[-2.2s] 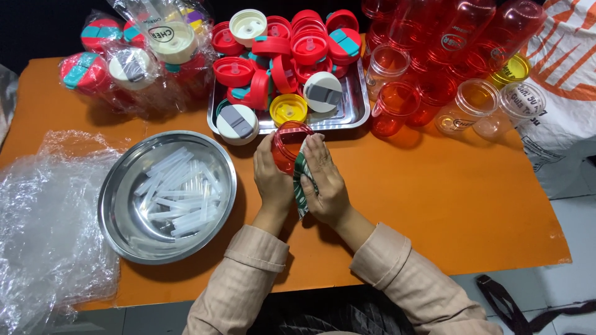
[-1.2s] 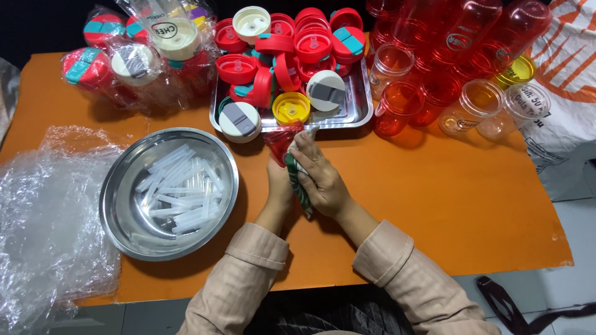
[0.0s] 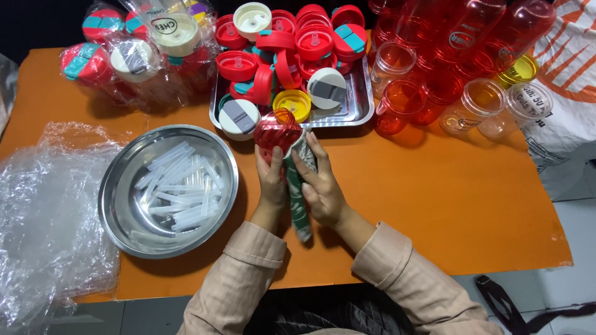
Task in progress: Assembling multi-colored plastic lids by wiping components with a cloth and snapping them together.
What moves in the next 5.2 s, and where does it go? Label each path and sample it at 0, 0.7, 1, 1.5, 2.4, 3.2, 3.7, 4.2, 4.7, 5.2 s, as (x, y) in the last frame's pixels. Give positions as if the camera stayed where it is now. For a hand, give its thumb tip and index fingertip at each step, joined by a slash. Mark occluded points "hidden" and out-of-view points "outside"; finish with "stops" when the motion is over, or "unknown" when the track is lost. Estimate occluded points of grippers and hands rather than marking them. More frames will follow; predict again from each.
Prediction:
translucent red tumbler: (277, 134) (293, 156) (296, 152) (302, 161) (300, 174) (308, 167) stops
green and white patterned cloth: (298, 186) (310, 182) (307, 181) (319, 196) (338, 173) (344, 168) stops
left hand: (281, 146)/(272, 126) (266, 158)/(296, 137) (276, 160)/(296, 140) (304, 181)/(290, 142) (296, 177)/(287, 139) (227, 189)/(225, 175) (206, 211)/(195, 195) (190, 195)/(178, 177) (279, 176)/(290, 186) (294, 138)/(306, 153)
right hand: (303, 185)/(290, 154) (326, 165)/(305, 172) (303, 174)/(306, 159) (326, 150)/(305, 152) (348, 175)/(357, 138) (266, 186)/(254, 187) (208, 206)/(193, 173) (200, 182)/(195, 169) (255, 161)/(245, 155) (328, 130)/(319, 108)

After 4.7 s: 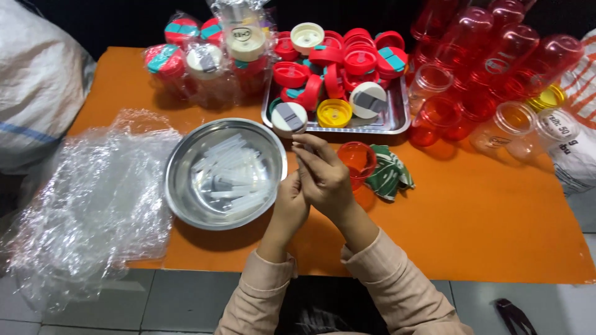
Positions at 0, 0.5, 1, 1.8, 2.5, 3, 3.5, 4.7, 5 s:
green and white patterned cloth: (388, 173) (388, 173) (360, 172) (360, 143) (363, 154) (357, 153) (346, 162) (363, 172) (352, 167)
translucent plastic straw: hidden (332, 126) (324, 111) (346, 129) (320, 121) (349, 138) (357, 135) (349, 161) (347, 145)
left hand: (311, 176)/(319, 186) (331, 140)/(339, 155) (324, 121)/(327, 141) (350, 136)/(346, 140) (326, 129)/(329, 132) (343, 155)/(343, 159) (341, 151)/(340, 161) (339, 152)/(338, 159) (334, 147)/(336, 158)
right hand: (298, 155)/(291, 148) (364, 134)/(358, 114) (358, 161)/(359, 148) (373, 139)/(362, 113) (383, 145)/(382, 155) (401, 136)/(358, 122) (346, 144)/(334, 135) (386, 139)/(371, 150) (376, 140)/(362, 144)

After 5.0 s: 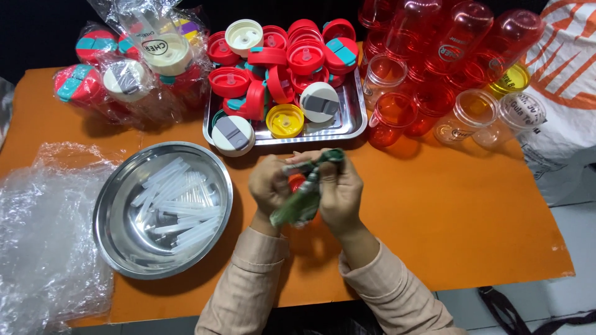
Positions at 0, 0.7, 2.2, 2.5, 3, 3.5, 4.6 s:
green and white patterned cloth: (305, 194) (304, 185) (326, 187) (329, 190) (305, 196) (325, 178) (307, 192)
translucent plastic straw: (298, 167) (263, 148) (322, 170) (313, 164) (323, 155) (324, 166) (303, 167)
left hand: (282, 173)/(291, 180) (246, 147)/(256, 142) (310, 178)/(305, 192) (312, 167)/(300, 162) (309, 172)/(306, 174) (321, 177)/(315, 172) (310, 171)/(307, 164)
right hand: (327, 162)/(315, 165) (317, 167)/(313, 154) (350, 151)/(334, 160) (351, 146)/(336, 165) (315, 165)/(304, 165) (352, 148)/(338, 152) (316, 168)/(317, 151)

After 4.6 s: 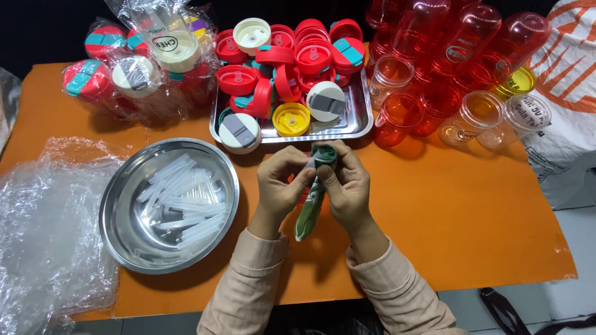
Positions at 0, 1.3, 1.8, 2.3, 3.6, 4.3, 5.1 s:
green and white patterned cloth: (315, 188) (330, 185) (335, 185) (312, 199) (308, 191) (336, 186) (338, 172)
translucent plastic straw: (311, 163) (331, 162) (324, 157) (274, 157) (314, 155) (316, 169) (326, 167)
left hand: (318, 168)/(315, 161) (321, 171)/(319, 187) (312, 161)/(318, 163) (249, 149)/(272, 150) (301, 156)/(294, 181) (316, 165)/(311, 164) (326, 170)/(315, 173)
right hand: (324, 164)/(324, 148) (341, 153)/(339, 148) (358, 143)/(353, 145) (304, 175)/(301, 172) (308, 168)/(304, 155) (356, 148)/(341, 156) (353, 145)/(350, 143)

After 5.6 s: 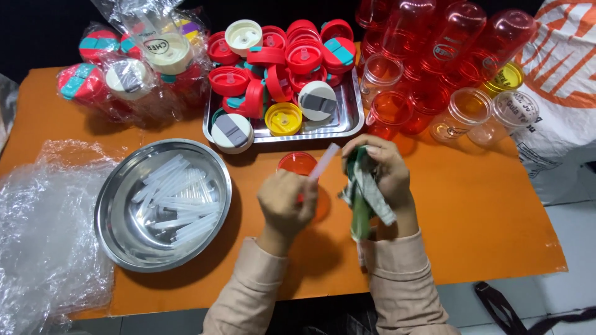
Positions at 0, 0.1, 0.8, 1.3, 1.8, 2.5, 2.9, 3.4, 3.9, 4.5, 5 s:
green and white patterned cloth: (364, 193) (366, 204) (346, 206) (341, 202) (335, 181) (335, 181) (335, 181) (332, 176) (356, 160) (290, 150) (301, 144)
translucent plastic straw: (323, 163) (344, 173) hidden hidden hidden hidden hidden hidden (332, 199) hidden hidden
red lid with teal tab: (277, 83) (277, 83) (277, 83) (277, 83) (277, 83) (269, 80) (265, 115) (271, 129) (267, 133) (271, 153) (278, 158)
left hand: (315, 183)/(309, 191) (338, 191)/(329, 201) (331, 212)/(330, 214) (303, 206)/(297, 222) (269, 117)/(271, 112) (272, 119)/(269, 112) (266, 125)/(266, 100) (247, 131)/(273, 112) (234, 131)/(273, 108) (225, 148)/(287, 126) (234, 148)/(282, 128)
right hand: (368, 152)/(342, 152) (351, 167)/(339, 165) (322, 178)/(322, 175) (324, 161)/(325, 156) (298, 120)/(292, 111) (287, 114)/(285, 106) (302, 142)/(292, 140) (336, 174)/(340, 162) (358, 136)/(361, 137) (292, 149)/(284, 140) (302, 160)/(281, 154)

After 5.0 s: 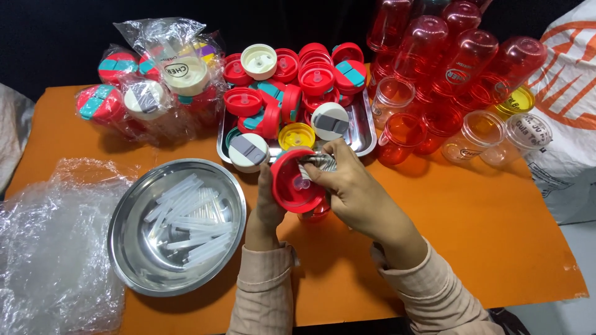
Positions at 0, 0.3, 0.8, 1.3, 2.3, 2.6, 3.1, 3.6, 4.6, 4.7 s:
green and white patterned cloth: (319, 166) (316, 166) (309, 193) (306, 195) (307, 184) (318, 183) (311, 174) (316, 176) (320, 176) (321, 178)
red lid with teal tab: (299, 181) (290, 176) (293, 169) (296, 169) (299, 174) (296, 175) (305, 188) (297, 186) stops
left hand: (250, 167)/(296, 148) (249, 165)/(292, 144) (251, 163)/(289, 137) (257, 160)/(293, 137) (258, 165)/(300, 152) (252, 155)/(293, 157) (269, 153)/(318, 160) (258, 156)/(298, 158) (259, 151)/(303, 155) (257, 151)/(301, 153)
right hand: (318, 180)/(297, 174) (319, 185)/(299, 177) (324, 212)/(298, 187) (316, 212)/(295, 196) (314, 199)/(294, 203) (331, 193)/(312, 209) (314, 185)/(305, 182) (323, 189)/(304, 182) (319, 194)/(312, 180) (315, 199)/(311, 181)

